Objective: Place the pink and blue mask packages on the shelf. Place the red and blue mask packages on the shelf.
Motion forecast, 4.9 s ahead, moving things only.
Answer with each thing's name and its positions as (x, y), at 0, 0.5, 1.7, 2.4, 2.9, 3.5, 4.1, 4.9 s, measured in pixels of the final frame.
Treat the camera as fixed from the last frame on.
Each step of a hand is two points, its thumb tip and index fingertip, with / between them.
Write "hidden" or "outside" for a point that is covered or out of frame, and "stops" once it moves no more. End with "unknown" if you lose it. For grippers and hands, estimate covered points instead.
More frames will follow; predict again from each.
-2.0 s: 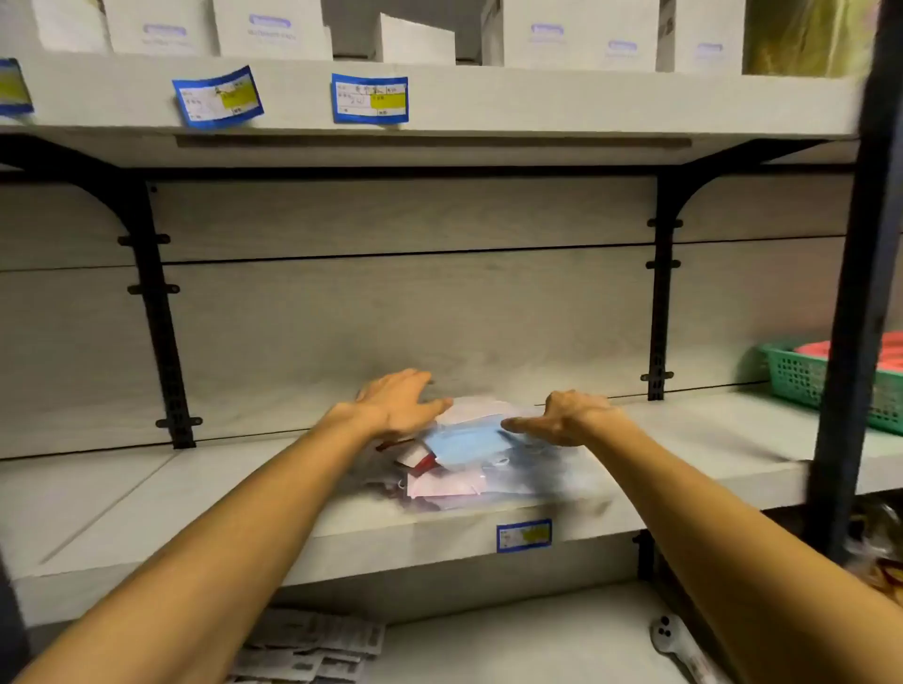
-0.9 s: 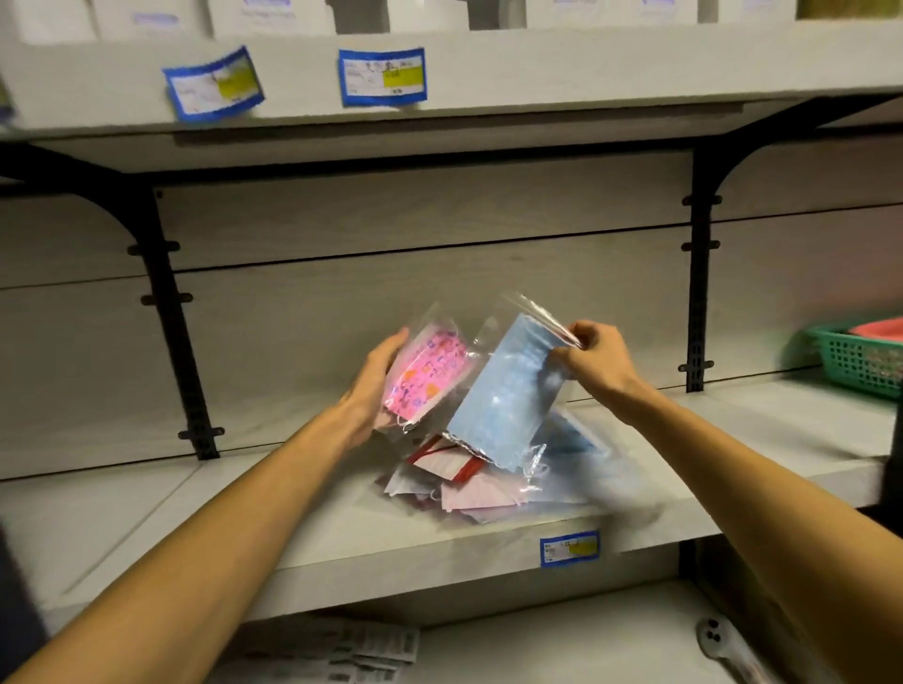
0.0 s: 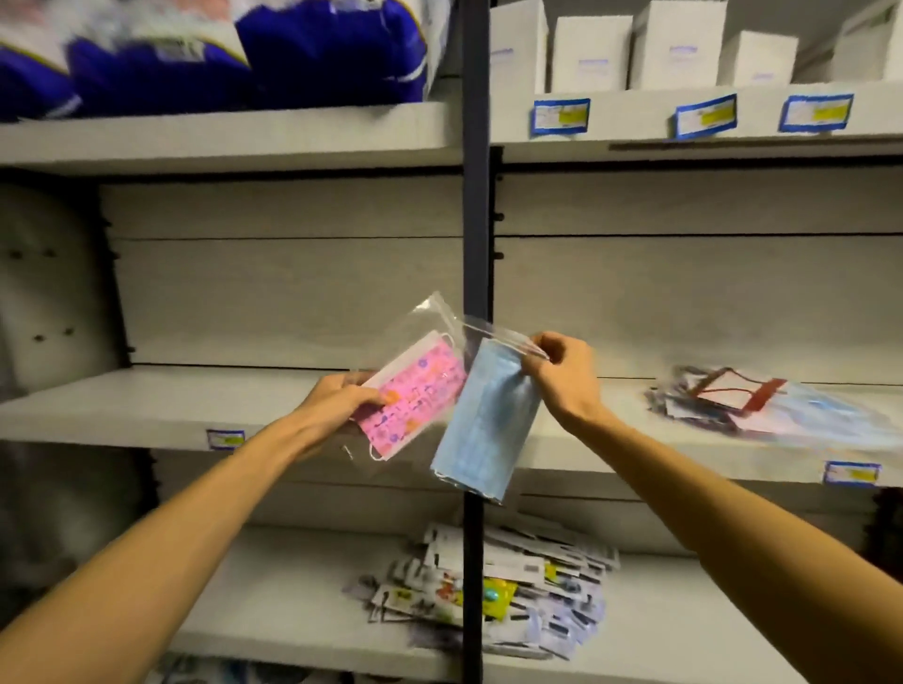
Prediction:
pink patterned mask package: (412, 394) (263, 393) (177, 389) (137, 394) stops
plain blue mask package: (488, 416) (328, 413) (252, 396) (215, 395) stops
red mask package: (738, 391) (738, 391) (738, 391) (738, 391) (738, 391) (738, 391) (738, 391) (696, 369)
left hand: (389, 403)/(390, 389) (239, 396)/(240, 396) (179, 393)/(184, 378) (185, 390)/(188, 380) (382, 432)/(397, 387) (624, 449)/(616, 425) (764, 408)/(732, 386) (678, 379)/(672, 380)
right hand: (525, 361)/(520, 370) (345, 369)/(344, 360) (228, 392)/(247, 398) (247, 389)/(274, 364) (456, 426)/(455, 379) (758, 494)/(762, 429) (836, 419)/(850, 352) (749, 383)/(758, 374)

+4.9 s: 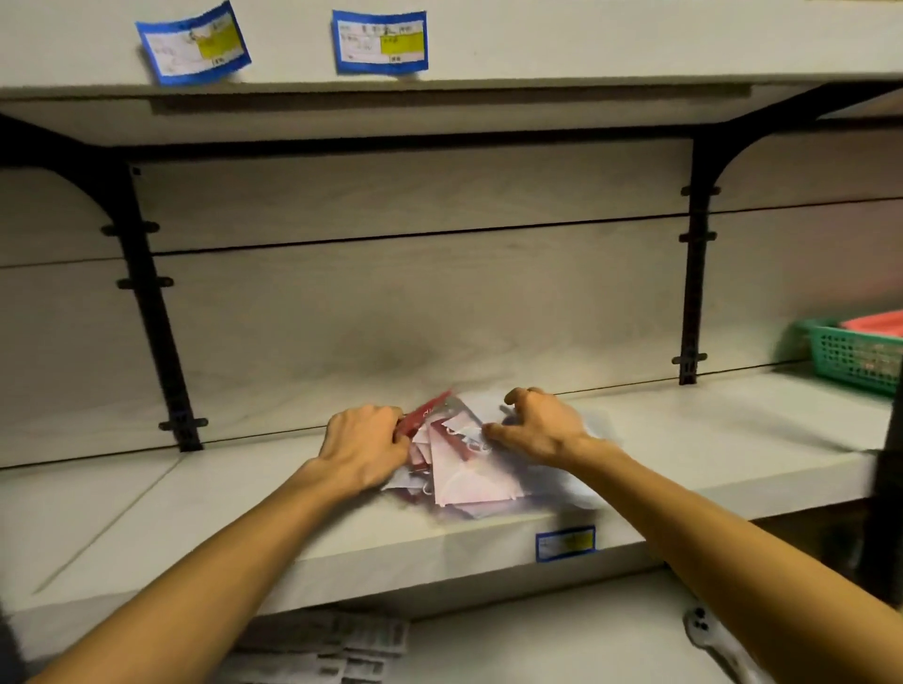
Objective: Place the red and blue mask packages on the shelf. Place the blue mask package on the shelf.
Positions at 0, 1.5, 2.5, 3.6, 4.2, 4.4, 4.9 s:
red mask package: (425, 413) outside outside outside stops
left hand: (400, 432)/(399, 432) outside outside outside outside outside (279, 598)/(301, 556)
right hand: (483, 425)/(506, 405) outside outside outside outside outside/(99, 626) (445, 639)/(461, 551)

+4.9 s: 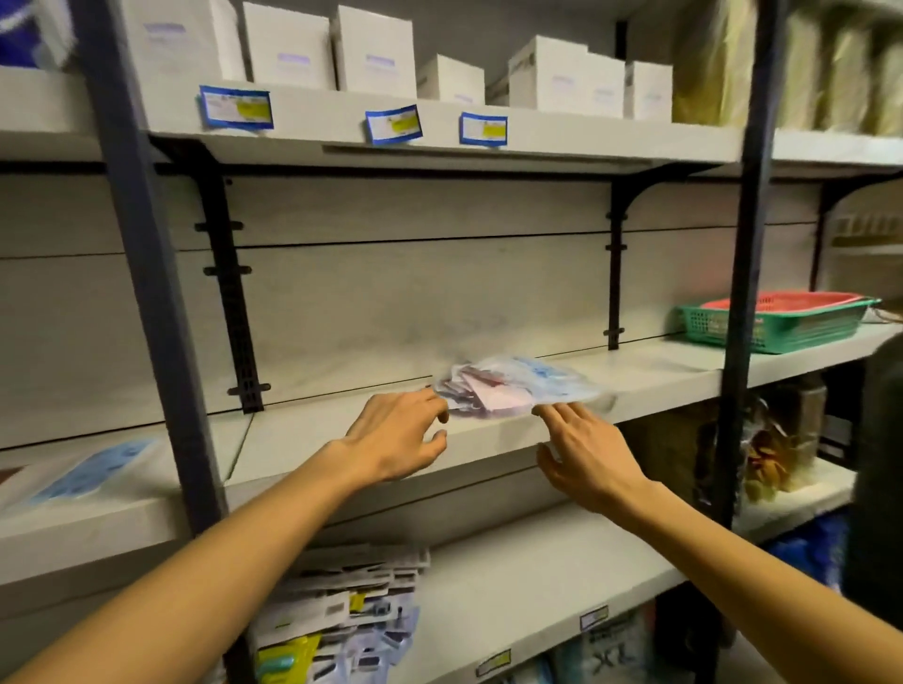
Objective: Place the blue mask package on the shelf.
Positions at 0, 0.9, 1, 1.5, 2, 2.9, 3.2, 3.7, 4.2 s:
blue patterned mask package: (533, 371) (540, 361) (541, 362) (549, 347) (555, 334) (521, 334) (434, 378) (190, 513) (6, 447)
light blue small-print mask package: hidden hidden hidden (524, 354) (517, 362) (433, 347) (350, 410) (108, 518) outside
left hand: (446, 429)/(444, 416) (523, 376)/(515, 358) (521, 370)/(513, 357) (511, 361)/(511, 361) (540, 370)/(504, 361) (424, 353)/(422, 351) (328, 429)/(337, 409) (71, 546)/(96, 528) outside
right hand: (535, 442)/(533, 404) (538, 369)/(564, 368) (541, 368)/(564, 368) (555, 356)/(558, 344) (556, 337)/(552, 351) (520, 326)/(514, 339) (427, 373)/(422, 378) (178, 510)/(182, 496) (7, 449)/(18, 442)

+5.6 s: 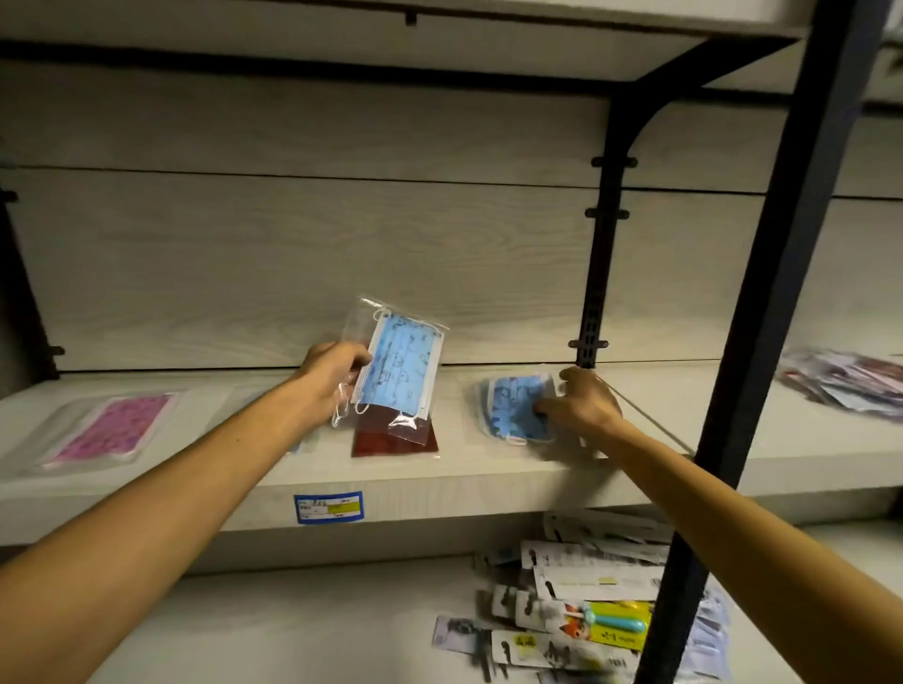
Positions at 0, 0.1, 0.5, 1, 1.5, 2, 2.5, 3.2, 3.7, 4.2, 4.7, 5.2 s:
light blue small-print mask package: (399, 365) (398, 368) (399, 357) (602, 385) outside (808, 398) (750, 410) (744, 410) (744, 410) (744, 410) (744, 410) hidden
light blue small-print mask package: hidden hidden hidden hidden hidden hidden hidden outside outside (881, 315) (765, 384) (757, 410)
blue patterned mask package: outside outside outside outside outside outside outside outside outside outside (820, 338) (783, 363)
left hand: (363, 364)/(375, 358) (359, 365)/(373, 362) (358, 363)/(378, 349) (474, 376)/(487, 376) (871, 500)/(886, 508) (805, 441)/(797, 426) (759, 382)/(740, 377) outside/(887, 343) (900, 329)/(871, 331) (845, 328)/(829, 332) (735, 384)/(720, 389) (750, 378)/(705, 334)
right hand: (534, 404)/(553, 392) (535, 410)/(559, 377) (434, 362)/(441, 365) (624, 417)/(625, 407) outside (835, 416)/(824, 406) (855, 353)/(841, 346) outside outside outside (852, 333)/(839, 313) (815, 356)/(805, 326)

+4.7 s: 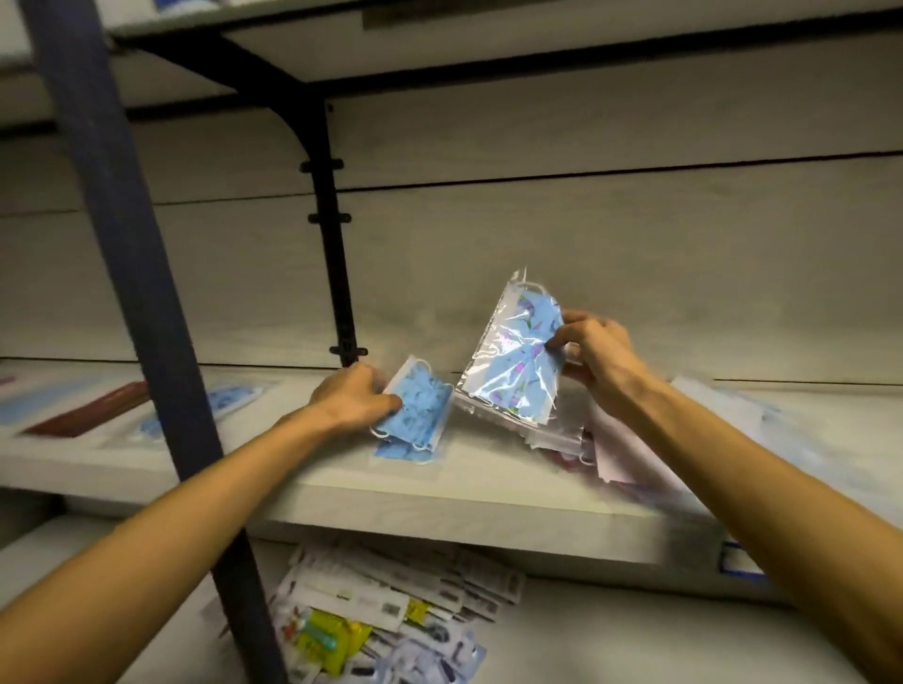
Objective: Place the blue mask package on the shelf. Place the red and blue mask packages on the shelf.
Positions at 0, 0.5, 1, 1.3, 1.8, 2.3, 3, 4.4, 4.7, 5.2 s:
light blue small-print mask package: (416, 405) (400, 429) stops
blue patterned mask package: (516, 354) (439, 382) (378, 450) (239, 477) (86, 493) (169, 402) (201, 407) stops
left hand: (396, 402)/(387, 406) (388, 396)/(363, 345) (305, 467)/(314, 413) (143, 475)/(156, 438) (52, 465)/(56, 414) (89, 413)/(103, 382) (109, 422)/(145, 384) (553, 467)/(564, 437) (616, 398)/(622, 355) (630, 400)/(622, 373)
right hand: (553, 349)/(539, 323) (472, 376)/(464, 339) (415, 433)/(414, 370) (272, 451)/(257, 398) (90, 461)/(65, 427) (154, 385)/(168, 364) (139, 417)/(176, 399) (736, 575)/(782, 493) (737, 472)/(758, 409) (739, 417)/(740, 439)

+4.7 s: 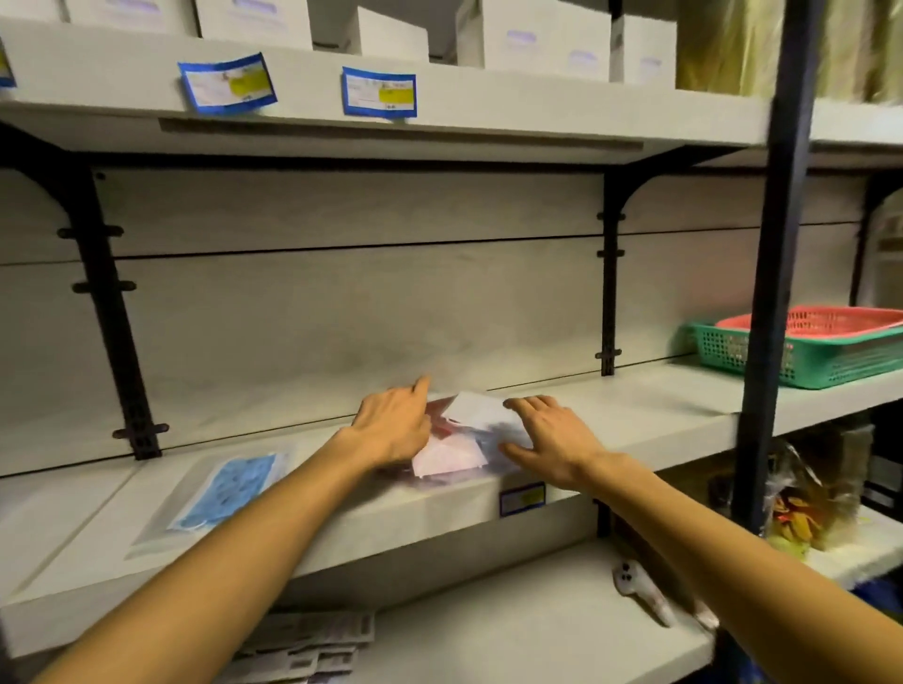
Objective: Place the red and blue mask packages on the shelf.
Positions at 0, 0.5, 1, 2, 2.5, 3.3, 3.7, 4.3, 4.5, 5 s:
blue patterned mask package: (480, 413) (485, 400) (530, 354) (335, 429) outside outside outside outside stops
red mask package: (442, 417) (441, 419) (461, 406) (226, 441) outside outside outside outside outside outside
left hand: (420, 410)/(420, 378) (432, 412)/(424, 394) (449, 401)/(432, 394) (201, 483)/(211, 463) outside outside outside outside outside outside/(19, 590)
right hand: (499, 440)/(505, 397) (497, 405)/(502, 421) (563, 346)/(550, 358) (377, 414)/(361, 392) outside outside outside outside outside (214, 569)/(220, 495)

